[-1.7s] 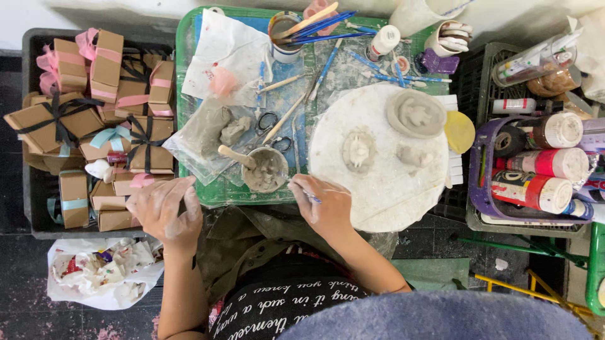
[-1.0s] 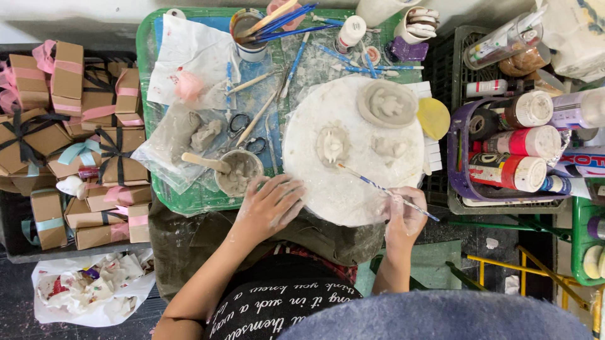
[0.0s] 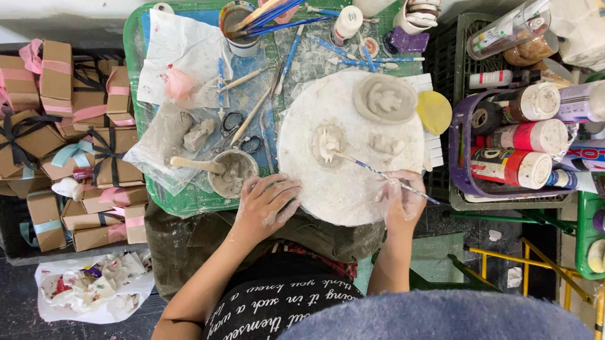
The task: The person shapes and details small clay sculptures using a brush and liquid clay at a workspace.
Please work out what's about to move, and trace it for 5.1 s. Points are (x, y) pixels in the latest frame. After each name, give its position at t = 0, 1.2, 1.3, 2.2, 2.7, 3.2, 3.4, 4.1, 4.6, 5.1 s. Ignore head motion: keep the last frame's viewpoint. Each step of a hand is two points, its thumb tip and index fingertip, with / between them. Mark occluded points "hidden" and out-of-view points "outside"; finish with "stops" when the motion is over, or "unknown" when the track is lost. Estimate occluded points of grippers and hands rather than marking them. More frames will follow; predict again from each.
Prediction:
blue and white patterned paintbrush: (386, 177) (383, 177) (388, 177) (386, 179) (370, 198) (371, 200) (369, 206) (372, 213) (380, 195) (381, 187)
right hand: (392, 180)/(393, 177) (388, 178)/(386, 173) (391, 178)/(389, 173) (391, 181)/(388, 176) (374, 197)/(375, 193) (371, 200)/(372, 197) (369, 202)/(369, 199) (374, 207)/(373, 204) (384, 197)/(382, 192) (394, 191)/(390, 185)

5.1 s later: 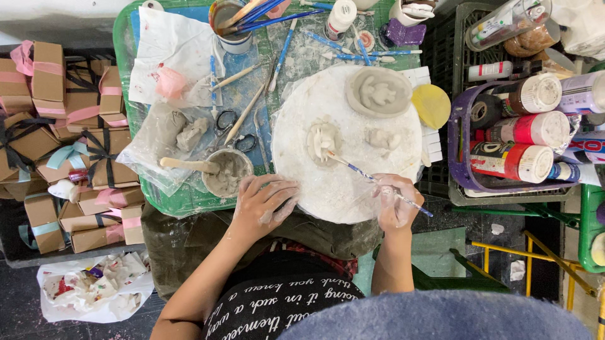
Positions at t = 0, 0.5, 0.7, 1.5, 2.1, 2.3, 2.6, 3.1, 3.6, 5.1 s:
blue and white patterned paintbrush: (379, 184) (390, 172) (382, 173) (375, 191) (370, 208) (357, 205) (359, 212) (354, 211) (367, 213) (407, 207)
left hand: (295, 200)/(296, 190) (296, 201)/(297, 192) (296, 202)/(297, 192) (301, 207)/(302, 199) (303, 213)/(305, 204) (300, 208)/(301, 198) (286, 192)/(289, 179) (296, 203)/(297, 194) (304, 210)/(304, 202) (305, 211)/(305, 204)
right hand: (392, 187)/(387, 181) (397, 174)/(394, 170) (395, 175)/(393, 171) (381, 191)/(378, 187) (368, 202)/(368, 200) (364, 205)/(361, 203) (364, 211)/(361, 208) (362, 212)/(358, 210) (375, 214)/(370, 210) (411, 203)/(404, 201)

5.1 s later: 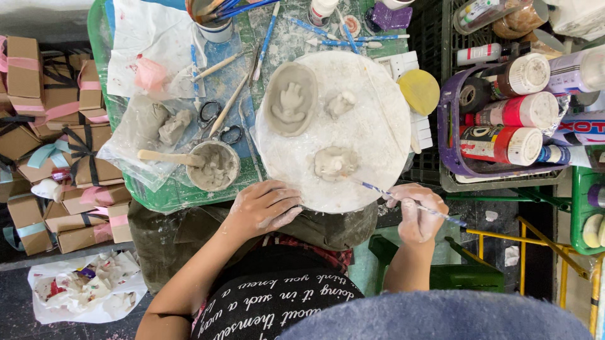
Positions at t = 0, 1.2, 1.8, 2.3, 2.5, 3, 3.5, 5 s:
blue and white patterned paintbrush: (402, 200) (388, 196) (395, 202) (444, 196) (459, 80) outside (372, 214) (380, 204)
round white sculpting turntable: (334, 132) (334, 131) (334, 131) (334, 135) (336, 145) (331, 139) stops
left hand: (298, 207)/(298, 200) (303, 209)/(303, 202) (304, 211)/(304, 203) (298, 206)/(297, 201) (291, 195)/(287, 192) (284, 185)/(279, 182) stops
right hand: (406, 196)/(398, 194) (398, 192)/(392, 190) (404, 203)/(398, 199) (456, 182)/(448, 185) (457, 85)/(458, 84) outside (379, 207)/(374, 204) (393, 208)/(392, 202)

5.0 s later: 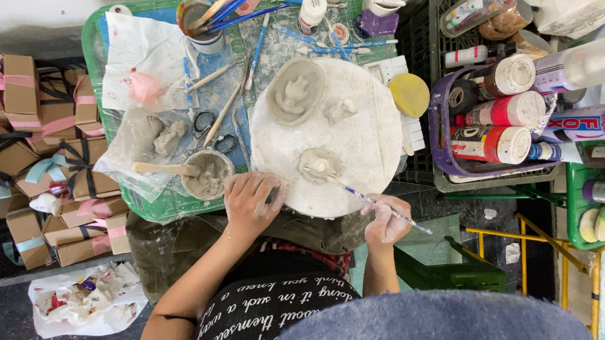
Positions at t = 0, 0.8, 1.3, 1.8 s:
blue and white patterned paintbrush: (378, 204) (397, 194) (390, 185) (379, 195)
right hand: (391, 207)/(389, 201) (405, 191)/(401, 187) (400, 183)/(396, 179) (379, 190)/(373, 186)

